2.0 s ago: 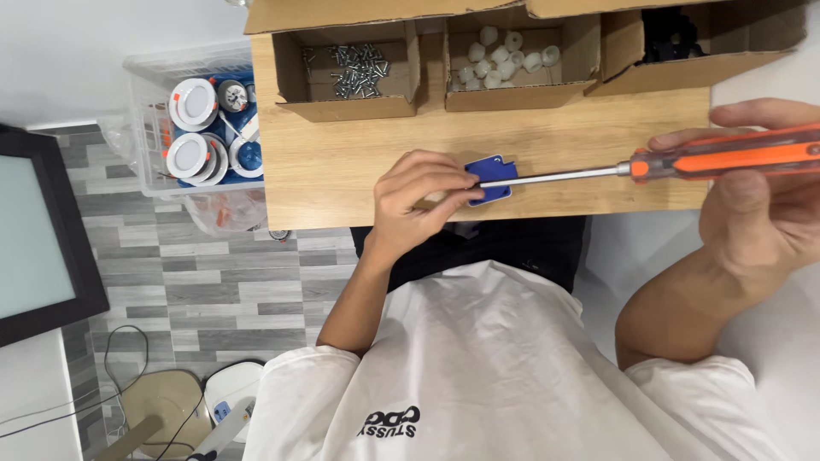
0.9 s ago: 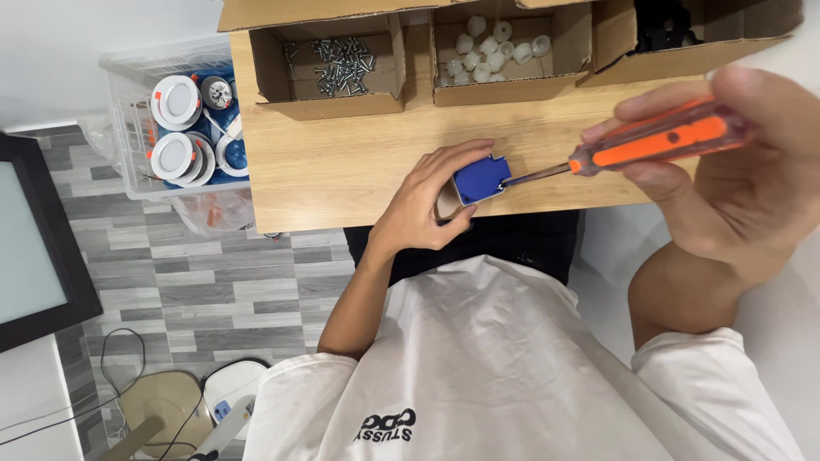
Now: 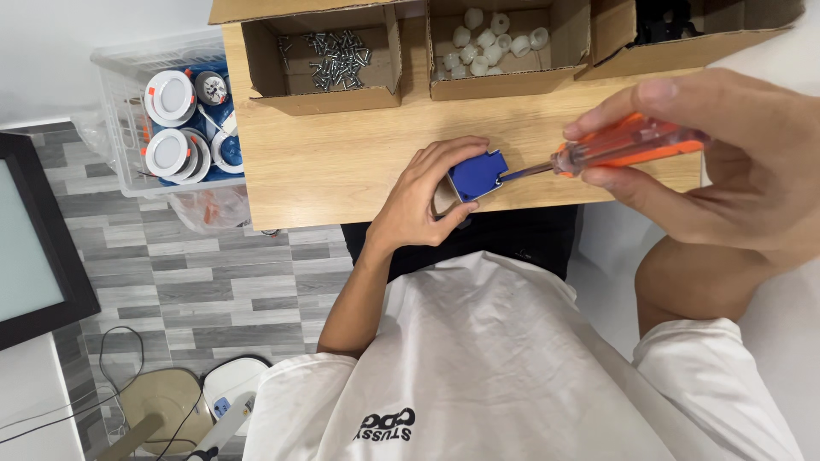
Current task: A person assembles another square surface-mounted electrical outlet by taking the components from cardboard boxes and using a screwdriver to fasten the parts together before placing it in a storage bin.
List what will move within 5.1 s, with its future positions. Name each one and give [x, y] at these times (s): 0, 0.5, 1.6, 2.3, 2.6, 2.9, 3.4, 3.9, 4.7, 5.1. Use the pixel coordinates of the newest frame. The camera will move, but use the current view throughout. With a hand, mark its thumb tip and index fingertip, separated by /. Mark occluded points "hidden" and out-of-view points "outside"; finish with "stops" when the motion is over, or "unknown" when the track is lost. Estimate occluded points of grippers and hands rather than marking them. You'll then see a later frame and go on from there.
orange-handled screwdriver: [609, 150] [607, 160] [592, 171] [582, 156] [581, 156] [574, 160] [572, 169] [556, 182] [543, 181] [554, 191]
left hand: [481, 201]/[484, 149] [482, 204]/[484, 151] [485, 206]/[483, 151] [483, 201]/[494, 158] [485, 204]/[492, 160] [488, 206]/[491, 159] [491, 209]/[492, 160] [493, 215]/[489, 162] stops
right hand: [599, 175]/[639, 91] [516, 184]/[633, 134] [518, 181]/[607, 135] [545, 181]/[599, 113] [578, 170]/[592, 108] [559, 173]/[581, 132] [565, 195]/[572, 138] [517, 197]/[552, 159] [545, 203]/[555, 178] [525, 199]/[542, 164]

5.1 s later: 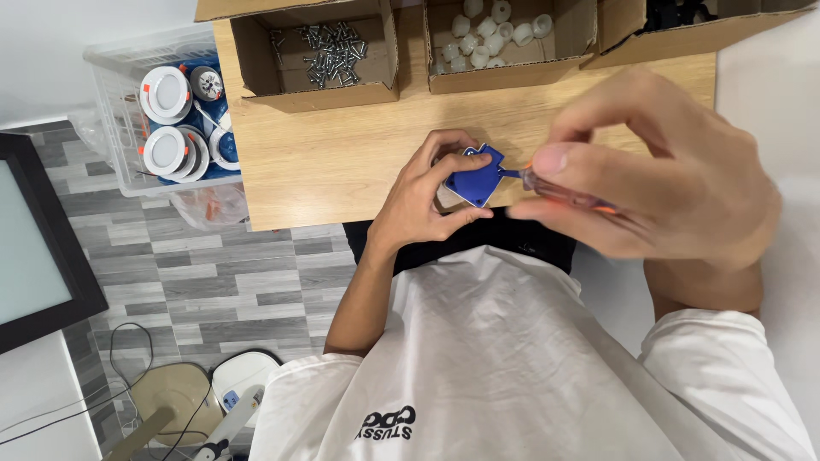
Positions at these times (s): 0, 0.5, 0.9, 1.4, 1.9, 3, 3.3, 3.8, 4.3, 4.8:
orange-handled screwdriver: [553, 190] [552, 203] [534, 182] [538, 190] [552, 179] [539, 180] [561, 180] [567, 200] [556, 184] [559, 190]
right hand: [523, 198]/[541, 162] [547, 195]/[550, 187] [518, 191]/[553, 180] [558, 186]/[553, 172] [565, 211]/[539, 199] [574, 186]/[555, 161] [507, 176]/[559, 153] [582, 191]/[562, 173] [515, 212]/[537, 142] [530, 215]/[547, 169]

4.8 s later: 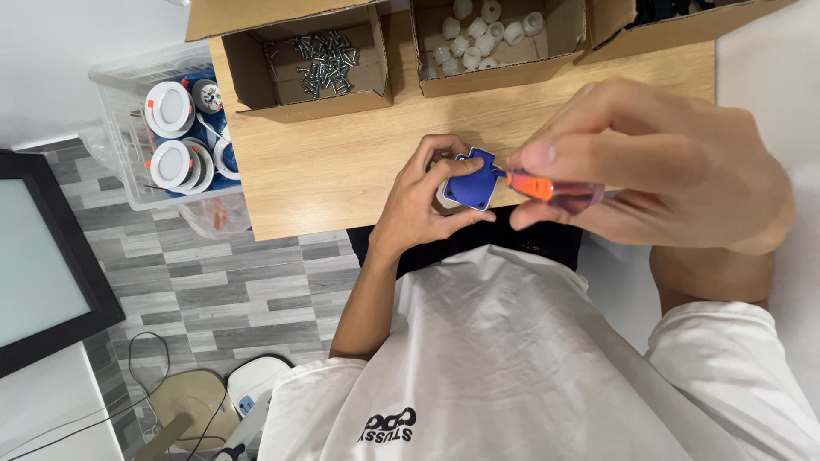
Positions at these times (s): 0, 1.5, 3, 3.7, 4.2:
orange-handled screwdriver: [545, 190] [545, 160] [607, 150] [396, 48] [423, 43]
left hand: [494, 220]/[480, 161] [502, 212]/[472, 161] [483, 201]/[465, 172] [488, 198]/[477, 170] [489, 200]/[482, 171]
right hand: [518, 216]/[530, 169] [492, 183]/[543, 101] [635, 160]/[643, 107] [405, 63]/[427, 19] [427, 56]/[476, 14]

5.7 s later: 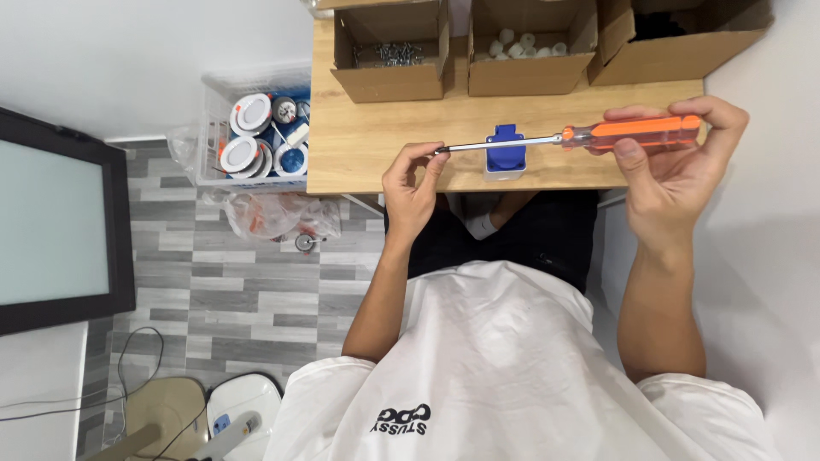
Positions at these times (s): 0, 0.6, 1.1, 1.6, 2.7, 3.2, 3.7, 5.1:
orange-handled screwdriver: [596, 136] [622, 140] [652, 193] [647, 134] [615, 108] [622, 140] [598, 87] [595, 101]
small silver screw: [437, 151] [472, 181] [493, 204] [516, 148] [517, 122] [521, 146] [520, 98] [522, 103]
left hand: [444, 156]/[442, 146] [473, 182]/[475, 172] [486, 170]/[494, 150] [491, 158]/[511, 131] [510, 160]/[512, 128] [514, 162]/[510, 129] stops
right hand: [623, 137]/[677, 114] [642, 153]/[698, 89] [694, 206]/[689, 154] [669, 137]/[666, 104] [537, 156]/[642, 94] [600, 162]/[581, 133] [571, 155]/[599, 37] [566, 134]/[638, 69]

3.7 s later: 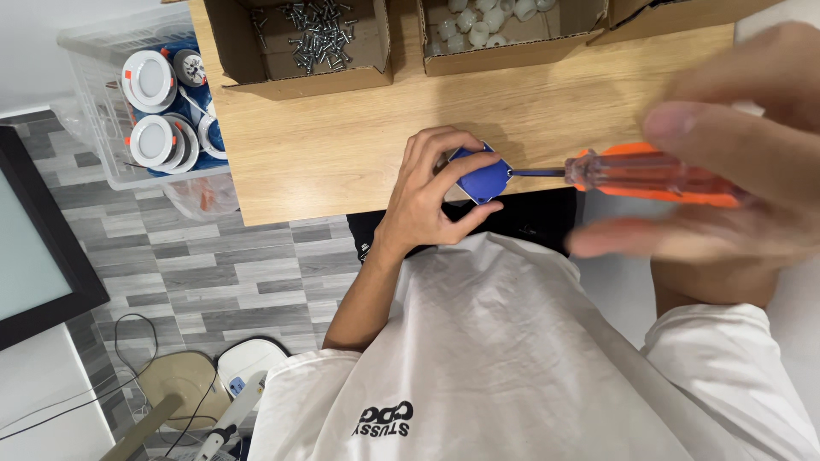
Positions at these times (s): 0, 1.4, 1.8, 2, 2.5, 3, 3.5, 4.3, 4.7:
orange-handled screwdriver: [634, 173] [625, 184] [626, 203] [620, 191] [606, 193] [608, 192] [601, 193] stops
right hand: [586, 254]/[646, 101] [577, 219]/[703, 152] [639, 210]/[620, 158] [590, 220]/[621, 159] [526, 241]/[634, 161] [576, 220]/[610, 162] [492, 210]/[619, 151] [516, 170]/[621, 152] [614, 221]/[607, 168]

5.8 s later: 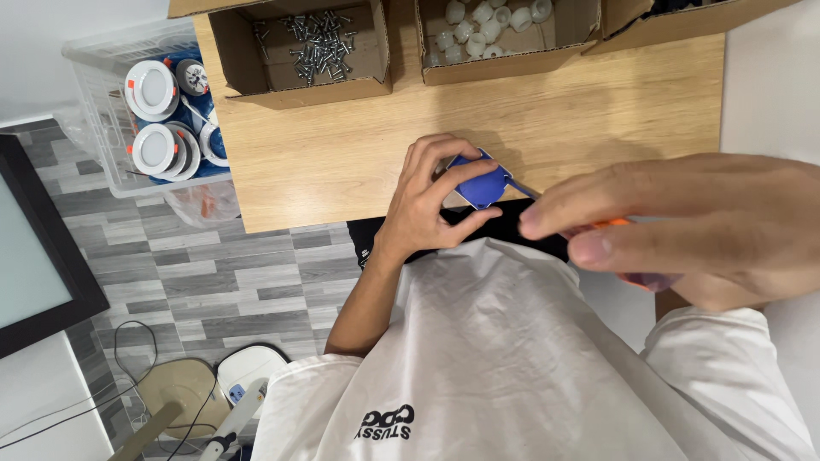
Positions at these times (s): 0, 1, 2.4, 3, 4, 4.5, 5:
orange-handled screwdriver: [597, 227] [572, 174] [413, 41] [470, 61] [595, 152] [591, 168] [612, 173]
small silver screw: [507, 179] [487, 162] hidden hidden hidden hidden hidden
small silver screw: hidden hidden hidden [335, 39] [384, 175] [392, 188] [410, 204]
left hand: [503, 208]/[492, 164] [507, 198]/[471, 161] [510, 198]/[472, 161] [512, 208]/[472, 160] [389, 183]/[382, 161] [398, 191]/[394, 182] [414, 207]/[412, 199]
right hand: [631, 238]/[585, 248] [540, 203]/[568, 151] [409, 53]/[434, 34] [472, 85]/[530, 71] [630, 162]/[721, 131] [633, 175]/[716, 145] [646, 182]/[744, 130]

